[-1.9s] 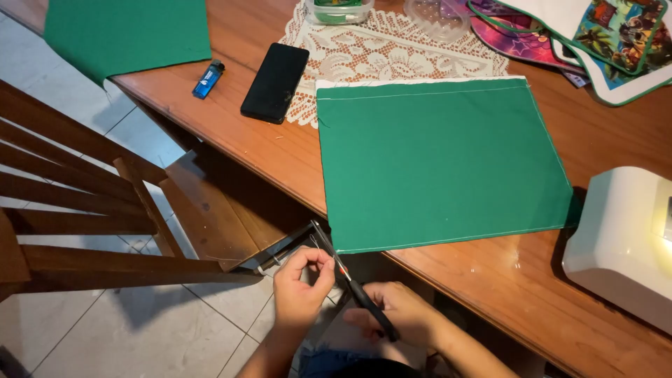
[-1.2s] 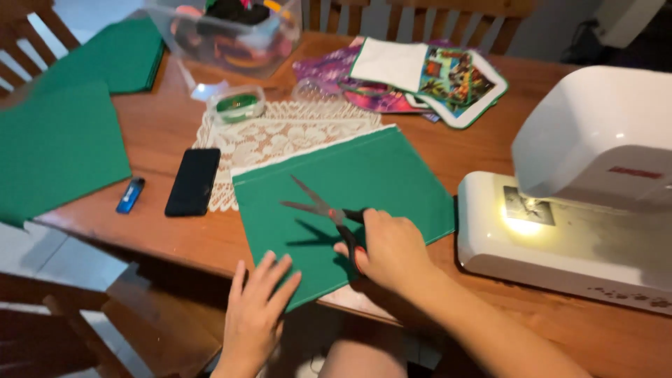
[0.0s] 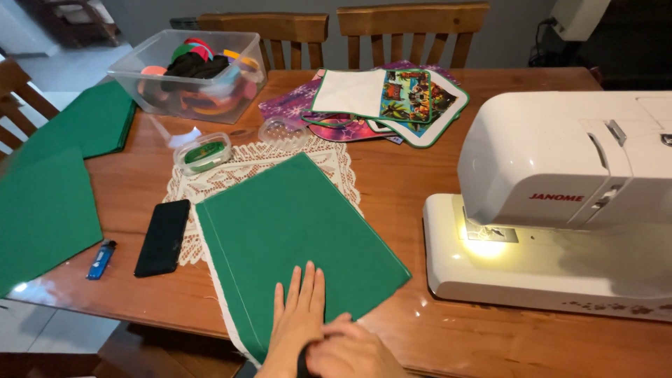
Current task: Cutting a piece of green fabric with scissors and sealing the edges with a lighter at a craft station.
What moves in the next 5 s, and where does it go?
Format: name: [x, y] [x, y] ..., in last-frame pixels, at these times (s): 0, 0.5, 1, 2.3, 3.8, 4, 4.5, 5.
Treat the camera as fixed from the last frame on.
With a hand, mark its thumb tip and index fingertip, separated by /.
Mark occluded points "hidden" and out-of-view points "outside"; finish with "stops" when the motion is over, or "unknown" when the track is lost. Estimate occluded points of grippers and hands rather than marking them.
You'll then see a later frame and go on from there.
green fabric panel with white stitching: [297, 250] [295, 236] [300, 245] [301, 255] [303, 257] [304, 257] [302, 261] [302, 267]
black and red scissors: [307, 359] outside outside outside outside outside outside outside
left hand: [346, 315]/[317, 271] [337, 298]/[328, 265] [269, 343]/[284, 371] [321, 368]/[327, 362] outside outside outside outside

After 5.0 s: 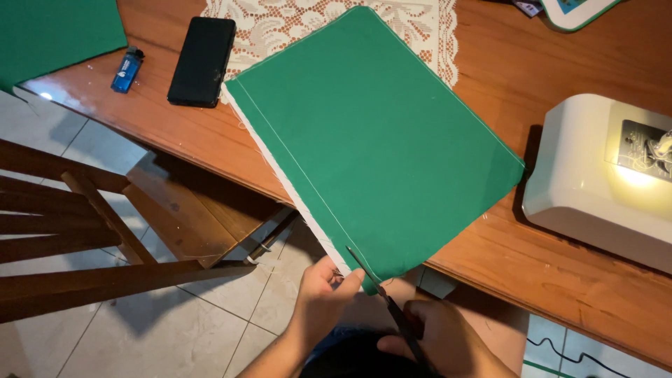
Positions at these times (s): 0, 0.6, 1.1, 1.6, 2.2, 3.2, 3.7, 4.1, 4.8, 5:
green fabric panel with white stitching: [370, 142] [369, 149] [368, 152] [367, 156] [368, 157] [367, 164] [365, 166] [365, 169] stops
black and red scissors: [385, 296] [382, 292] [380, 292] [379, 292] [375, 288] [368, 284] [367, 282] [359, 277] [354, 277] [351, 277]
left hand: [360, 271]/[367, 270] [363, 279]/[367, 276] [364, 284]/[360, 292] [348, 264]/[353, 258] [348, 268]/[352, 266] [340, 262]/[345, 253] [342, 265]/[347, 263] [346, 270]/[351, 268] [329, 259]/[336, 251] [330, 260]/[337, 247]
right hand: [376, 345]/[414, 338] [377, 341]/[406, 336] [375, 334]/[412, 334] [376, 339]/[407, 335] [375, 334]/[407, 334] [365, 336]/[385, 322] [370, 330]/[396, 330] [358, 326]/[385, 316] [353, 327]/[391, 324] [349, 325]/[372, 312]

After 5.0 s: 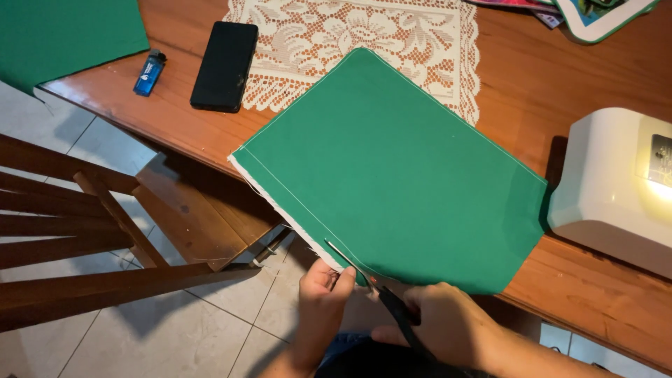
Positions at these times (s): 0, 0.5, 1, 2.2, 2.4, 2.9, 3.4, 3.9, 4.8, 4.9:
green fabric panel with white stitching: [388, 182] [389, 184] [388, 186] [391, 191] [391, 191] [391, 190] [395, 194] stops
black and red scissors: [375, 287] [375, 285] [379, 289] [362, 275] [363, 274] [365, 277] [358, 270] [349, 266] [345, 262] [343, 260]
left hand: [352, 269]/[358, 255] [356, 275]/[365, 268] [341, 271]/[351, 252] [350, 270]/[354, 254] [349, 270]/[354, 253] [328, 252]/[333, 234] [335, 255]/[339, 244] [337, 258]/[342, 243] [318, 246]/[328, 232] [319, 247]/[327, 239]
right hand: [375, 336]/[396, 323] [375, 338]/[405, 326] [379, 334]/[418, 334] [361, 327]/[402, 318] [364, 321]/[409, 321] [364, 323]/[411, 320] [357, 314]/[405, 314] [343, 314]/[393, 307] [342, 311]/[401, 303] [336, 308]/[395, 297]

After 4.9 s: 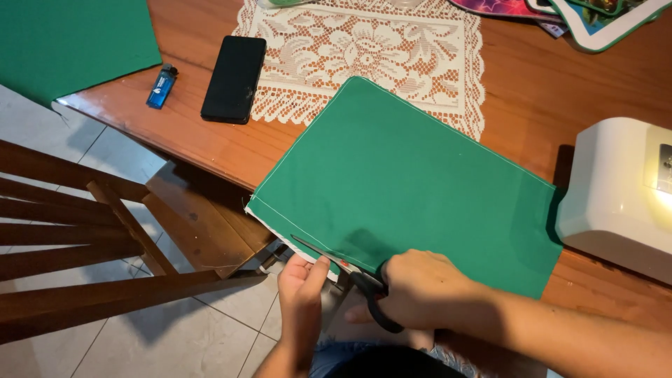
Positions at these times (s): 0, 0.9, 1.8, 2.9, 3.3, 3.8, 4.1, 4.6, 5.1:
black and red scissors: [350, 269] [337, 263] [331, 260] [323, 254] [319, 252] [309, 247] [309, 247] [301, 242] [291, 239]
left hand: [326, 256]/[334, 248] [326, 256]/[332, 249] [304, 245]/[315, 230] [284, 230]/[289, 210] [286, 234]/[292, 217] [285, 235]/[293, 221] [270, 228]/[277, 209] [271, 226]/[277, 210] [270, 230]/[279, 214]
right hand: [344, 317]/[402, 306] [334, 304]/[393, 301] [329, 301]/[388, 297] [322, 296]/[382, 286] [316, 291]/[377, 285] [308, 286]/[364, 285] [310, 285]/[365, 286] [304, 281]/[358, 281] [294, 276]/[350, 272]

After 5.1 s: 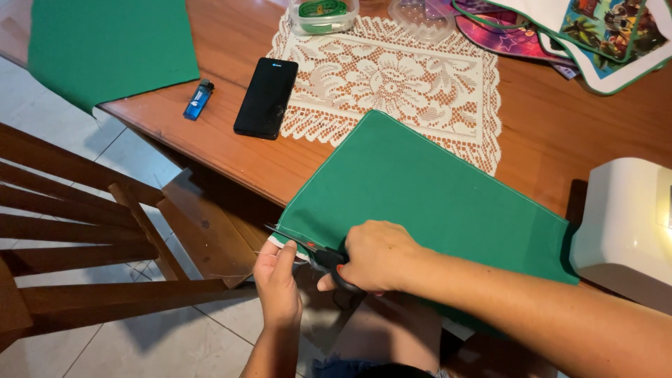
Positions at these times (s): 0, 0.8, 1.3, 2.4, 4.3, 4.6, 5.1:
green fabric panel with white stitching: [425, 223] [426, 225] [427, 223] [429, 194] [433, 204] stops
black and red scissors: [316, 250] [307, 247] [410, 221] [484, 96] stops
blue lighter: [197, 101] [197, 101] [197, 101] [197, 101] hidden outside outside
narrow green and white fabric strip: [304, 259] [299, 261] [257, 294] hidden [271, 279] stops
left hand: [293, 240]/[301, 226] [300, 244]/[306, 238] [240, 302]/[234, 292] [369, 258]/[367, 218] unknown
right hand: [316, 287]/[371, 286] [316, 282]/[360, 273] [416, 257]/[455, 235] [518, 117]/[509, 110] [518, 357]/[511, 344] outside/[495, 362] outside/[519, 373]

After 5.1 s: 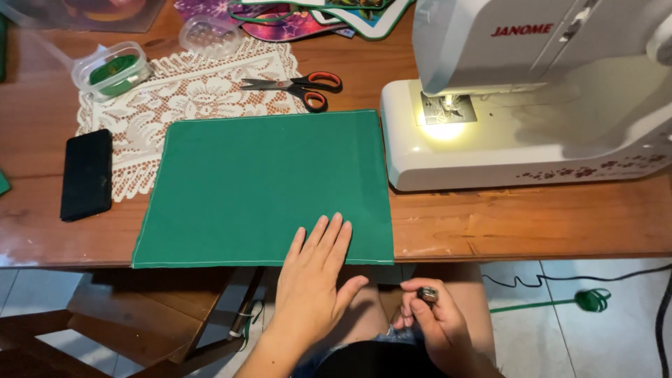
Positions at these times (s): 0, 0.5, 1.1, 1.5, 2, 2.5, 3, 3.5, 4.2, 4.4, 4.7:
blue lighter: [426, 296] [397, 307] [278, 309] [203, 289] [173, 284] [169, 281] [171, 279] [183, 280] [193, 279] stops
left hand: [366, 277]/[349, 224] [356, 284]/[334, 227] outside outside [11, 216]/outside [11, 217]/outside [12, 217]/outside [15, 215]/outside [16, 214]/outside [14, 215]/outside [5, 218]/outside
right hand: [416, 301]/[406, 288] [402, 300]/[377, 295] [278, 311]/[271, 316] [191, 271]/[195, 301] [163, 266]/[163, 291] [165, 263]/[153, 285] [168, 262]/[156, 283] [181, 262]/[168, 282] [192, 262]/[178, 281] [194, 263]/[180, 281] [191, 267]/[183, 284]

